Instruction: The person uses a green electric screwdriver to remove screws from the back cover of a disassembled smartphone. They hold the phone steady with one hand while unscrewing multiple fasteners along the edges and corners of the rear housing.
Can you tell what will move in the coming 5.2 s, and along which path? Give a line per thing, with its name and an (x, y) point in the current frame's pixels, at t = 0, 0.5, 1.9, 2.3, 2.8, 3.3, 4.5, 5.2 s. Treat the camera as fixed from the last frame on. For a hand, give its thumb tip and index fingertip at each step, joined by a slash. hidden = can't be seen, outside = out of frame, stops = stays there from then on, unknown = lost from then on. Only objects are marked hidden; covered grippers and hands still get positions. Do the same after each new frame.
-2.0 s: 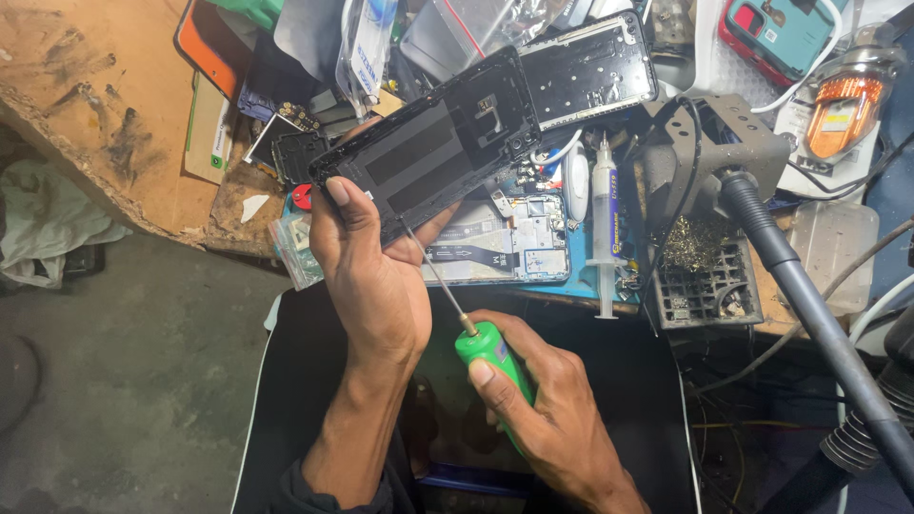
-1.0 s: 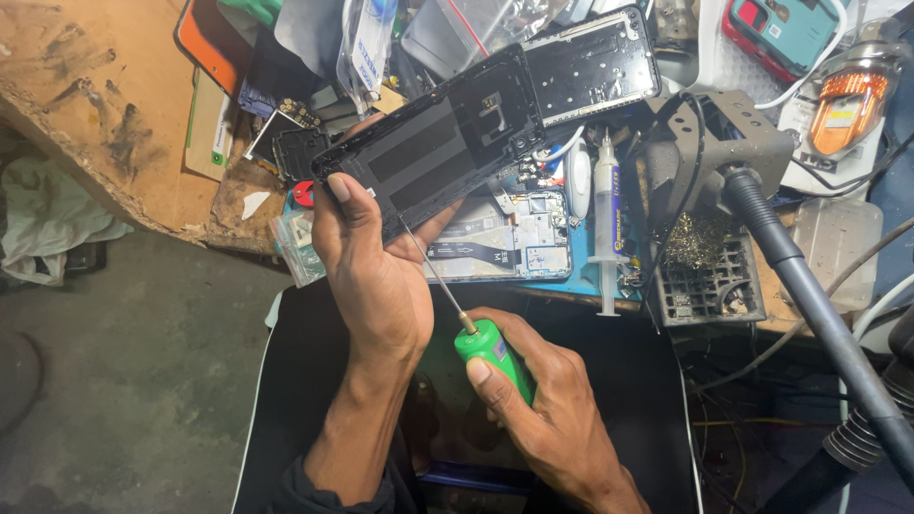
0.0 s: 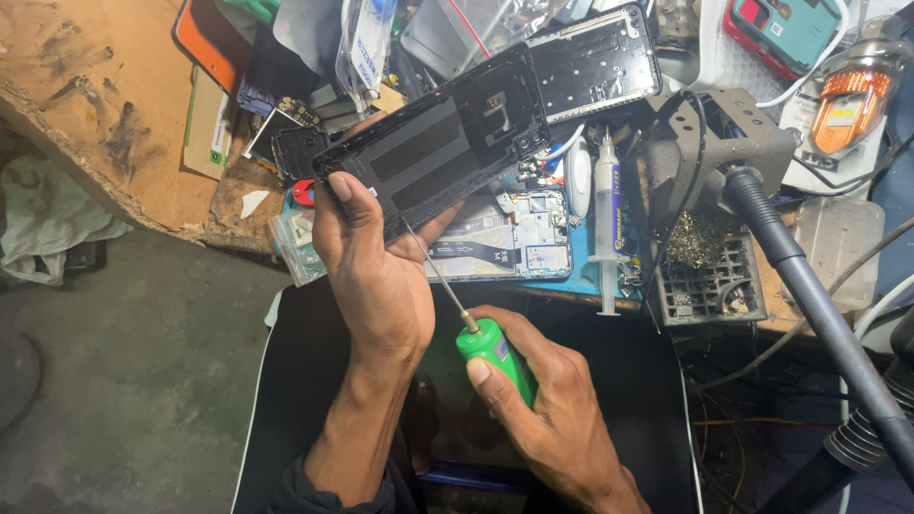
black phone back cover: (431, 140) (433, 141) (419, 140) (417, 142) (417, 144) (418, 145) (413, 150) (422, 153)
green electric screwdriver: (494, 361) (503, 355) (496, 359) (504, 355) (506, 351) (508, 347) (516, 350) (506, 356)
left hand: (333, 173)/(377, 127) (337, 175)/(377, 125) (319, 175)/(365, 125) (319, 175)/(357, 126) (321, 175)/(363, 131) (320, 175)/(366, 127) (316, 168)/(364, 132) (324, 173)/(367, 143)
right hand: (470, 362)/(469, 321) (475, 354)/(476, 312) (469, 359)/(471, 312) (479, 353)/(480, 308) (482, 353)/(485, 309) (489, 348)/(491, 308) (497, 344)/(499, 308) (485, 356)/(487, 310)

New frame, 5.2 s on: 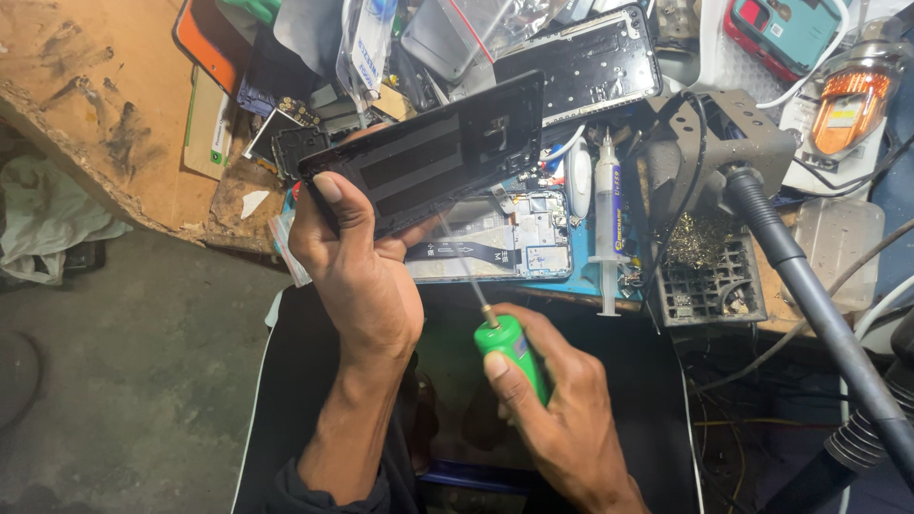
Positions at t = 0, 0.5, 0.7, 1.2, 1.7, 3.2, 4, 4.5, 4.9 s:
green electric screwdriver: (508, 357) (514, 358) (511, 362) (509, 361) (509, 363) (518, 358) (528, 355) (537, 355) (538, 355)
right hand: (487, 357)/(489, 311) (494, 355)/(495, 317) (491, 359)/(492, 316) (491, 357)/(494, 322) (488, 359)/(492, 320) (500, 353)/(504, 316) (509, 345)/(511, 310) (523, 343)/(518, 305) (525, 344)/(520, 306)

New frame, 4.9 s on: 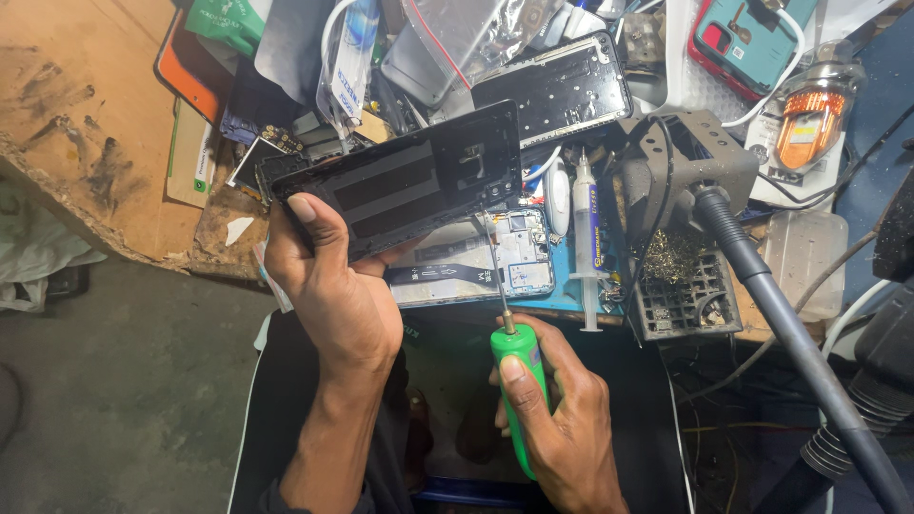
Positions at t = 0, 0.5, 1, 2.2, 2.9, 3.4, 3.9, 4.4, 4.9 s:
black phone back cover: (403, 181) (405, 182) (390, 169) (387, 169) (383, 170) (380, 167) (382, 169) stops
left hand: (299, 194)/(339, 173) (302, 190)/(335, 169) (292, 174)/(323, 157) (362, 182)/(354, 161) stops

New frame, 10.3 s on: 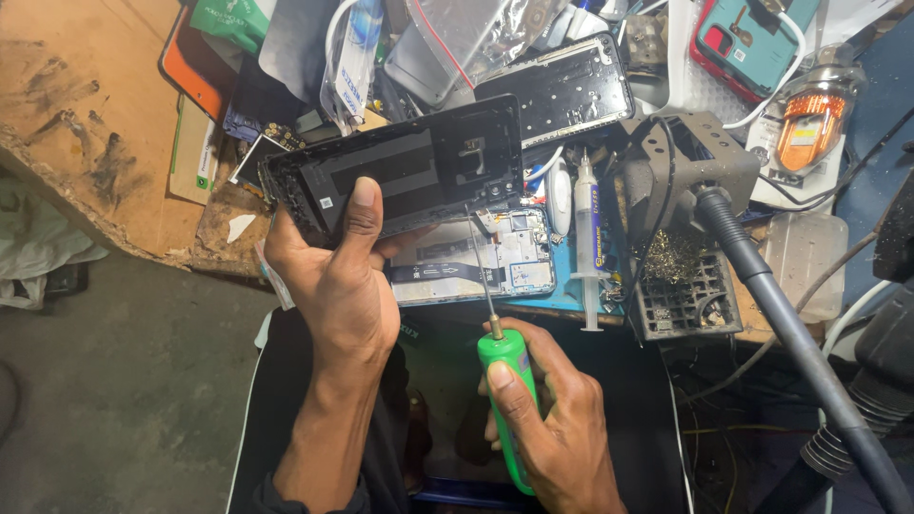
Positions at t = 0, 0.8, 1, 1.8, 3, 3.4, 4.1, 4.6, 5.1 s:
right hand: (493, 364)/(489, 324) (499, 359)/(494, 319) (492, 362)/(490, 321) (499, 356)/(494, 317) (478, 369)/(479, 325) (477, 372)/(475, 328) (473, 373)/(474, 328) (481, 368)/(481, 327) (480, 369)/(480, 328)

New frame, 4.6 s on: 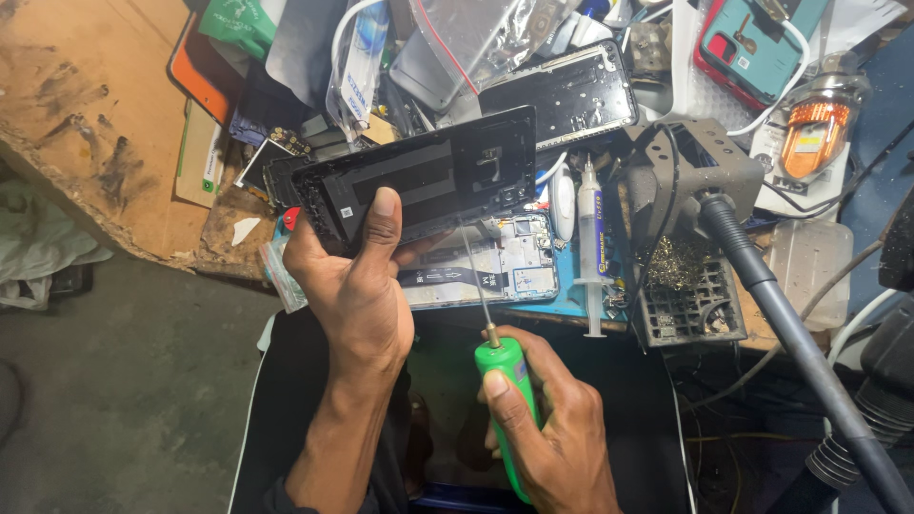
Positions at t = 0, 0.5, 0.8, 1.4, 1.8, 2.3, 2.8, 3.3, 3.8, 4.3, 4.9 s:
green electric screwdriver: (506, 380) (503, 379) (505, 379) (501, 381) (494, 385) (496, 384) (491, 388) stops
right hand: (487, 373)/(486, 332) (486, 374)/(485, 333) (487, 373)/(487, 332) (481, 374)/(482, 335) (475, 381)/(474, 338) (475, 379)/(479, 335) (468, 386)/(471, 340) stops

